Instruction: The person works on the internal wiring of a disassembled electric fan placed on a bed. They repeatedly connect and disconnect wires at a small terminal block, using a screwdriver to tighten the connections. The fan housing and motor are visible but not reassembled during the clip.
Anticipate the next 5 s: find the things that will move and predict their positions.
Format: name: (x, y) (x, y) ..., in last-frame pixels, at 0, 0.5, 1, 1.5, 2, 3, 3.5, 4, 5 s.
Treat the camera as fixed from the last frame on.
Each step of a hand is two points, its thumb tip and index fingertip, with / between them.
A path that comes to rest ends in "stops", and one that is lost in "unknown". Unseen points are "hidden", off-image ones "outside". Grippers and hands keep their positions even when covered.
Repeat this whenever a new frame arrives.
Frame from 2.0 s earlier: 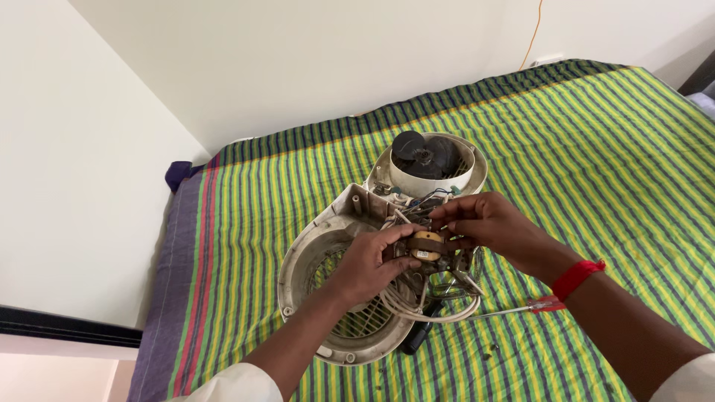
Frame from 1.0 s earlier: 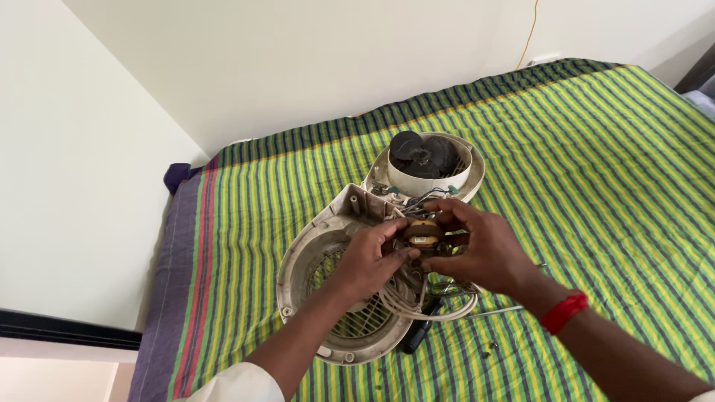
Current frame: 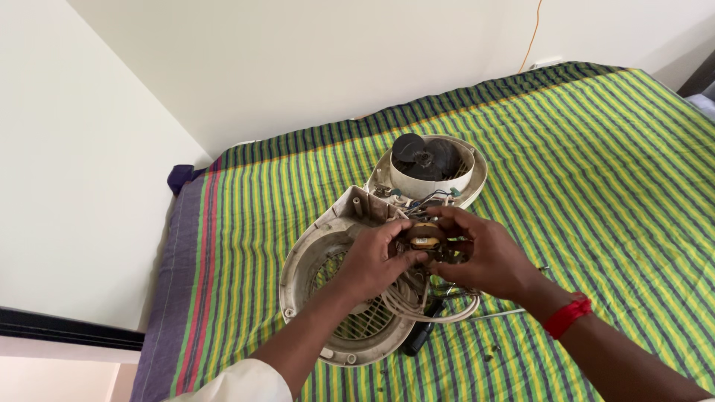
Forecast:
left hand: (426, 257)/(413, 226) (428, 257)/(423, 228) (429, 261)/(427, 230) (428, 263)/(425, 232) (427, 271)/(424, 235) (425, 272)/(425, 238) stops
right hand: (432, 267)/(428, 210) (443, 265)/(425, 221) (452, 261)/(427, 220) (442, 267)/(425, 220) (445, 273)/(426, 222) (455, 270)/(431, 221) (451, 258)/(441, 230) (453, 258)/(444, 235) (448, 236)/(445, 241)

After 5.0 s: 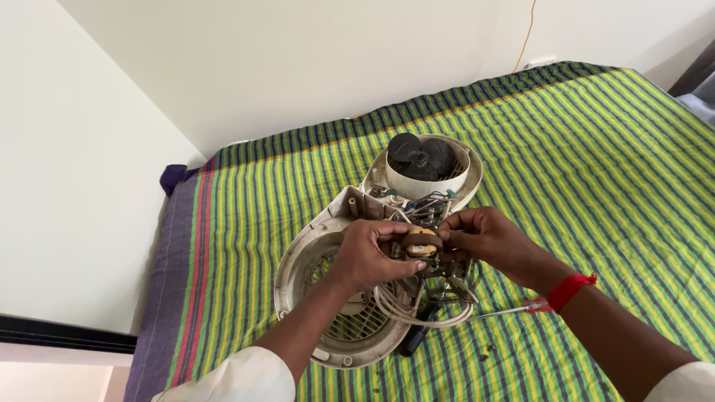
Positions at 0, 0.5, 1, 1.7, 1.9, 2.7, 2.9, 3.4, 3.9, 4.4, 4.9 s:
left hand: (419, 267)/(419, 236) (418, 266)/(420, 236) (417, 255)/(417, 229) (416, 249)/(417, 226) (416, 251)/(417, 227) (409, 260)/(412, 226) stops
right hand: (443, 235)/(440, 240) (441, 234)/(438, 244) (444, 233)/(433, 229) (440, 246)/(433, 233) (440, 246)/(431, 231) (438, 252)/(432, 229) (438, 253)/(432, 230) (437, 255)/(430, 234) stops

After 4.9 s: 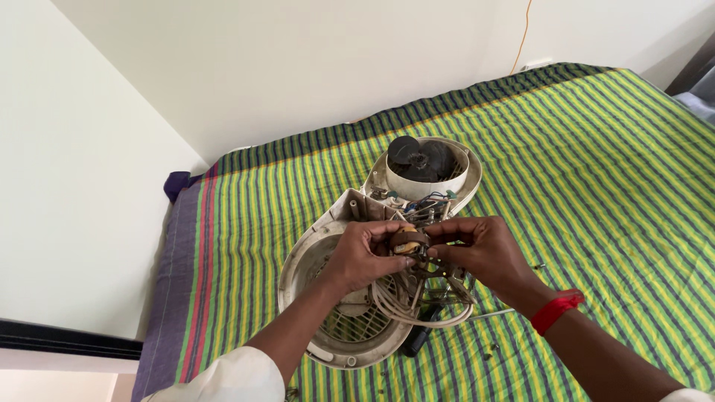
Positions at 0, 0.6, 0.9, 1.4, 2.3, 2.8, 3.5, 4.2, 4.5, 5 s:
metal motor bracket with wire frame: (445, 275) (445, 275) (444, 276) (445, 276) (444, 266) (447, 256) (452, 249) stops
left hand: (410, 263)/(415, 229) (409, 263)/(415, 230) (408, 264)/(414, 228) (411, 266)/(416, 230) (415, 263)/(416, 228) (411, 259)/(417, 223) (418, 254)/(418, 215) (419, 260)/(418, 222) stops
right hand: (434, 252)/(428, 233) (437, 259)/(429, 234) (435, 258)/(430, 237) (436, 259)/(431, 239) (445, 251)/(434, 232) (540, 282)/(531, 289) (392, 366)/(392, 358) (396, 375)/(398, 371) (439, 338)/(434, 340) (456, 263)/(450, 260)

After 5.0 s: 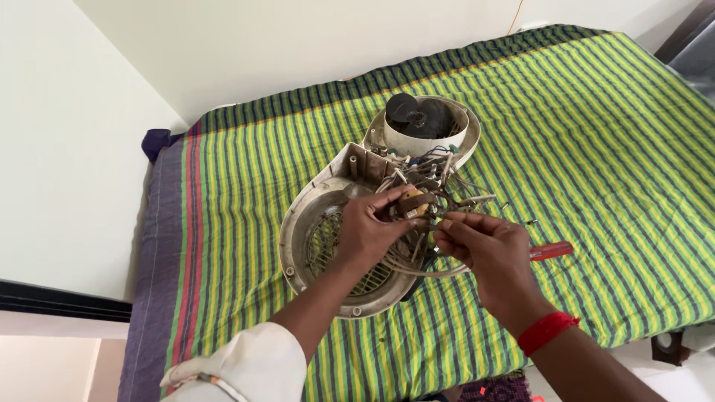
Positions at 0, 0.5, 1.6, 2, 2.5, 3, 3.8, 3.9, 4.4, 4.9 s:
metal motor bracket with wire frame: (449, 207) (444, 207) (445, 211) (442, 216) (443, 217) (442, 212) (442, 214) (440, 214) (439, 218) (440, 222)
left hand: (422, 220)/(414, 183) (419, 222)/(417, 188) (421, 226)/(418, 192) (424, 229)/(418, 197) (423, 231)/(429, 194) (416, 230)/(421, 193) (408, 232)/(420, 195) (409, 229)/(419, 193) (417, 227)/(412, 174) (409, 231)/(411, 192)
right hand: (454, 220)/(447, 217) (445, 214)/(443, 210) (444, 216)/(444, 216) (440, 219)/(437, 199) (439, 217)/(438, 207) (437, 217)/(437, 213) (437, 217)/(436, 213) (442, 213)/(439, 209) (444, 205)/(424, 190) (440, 206)/(426, 197)

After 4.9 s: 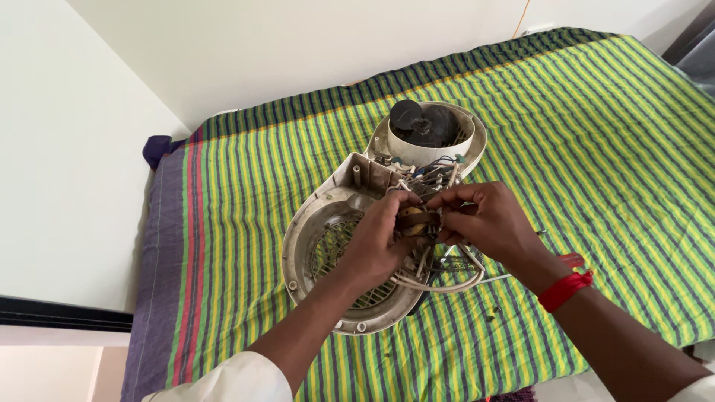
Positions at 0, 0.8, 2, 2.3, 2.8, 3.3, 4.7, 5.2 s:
metal motor bracket with wire frame: (446, 232) (448, 227) (446, 227) (450, 224) (452, 216) (451, 217) (446, 228) (447, 228)
left hand: (414, 241)/(416, 201) (419, 237)/(419, 201) (420, 234)/(428, 198) (420, 233)/(429, 203) (414, 232)/(428, 201) (417, 231)/(428, 199) (411, 233)/(429, 200) (420, 233)/(433, 202)
right hand: (445, 216)/(432, 206) (451, 207)/(442, 204) (439, 227)/(440, 202) (467, 266)/(453, 265) (461, 228)/(447, 228) (460, 228)/(449, 233) (448, 225)/(445, 219) (448, 228)/(448, 222)

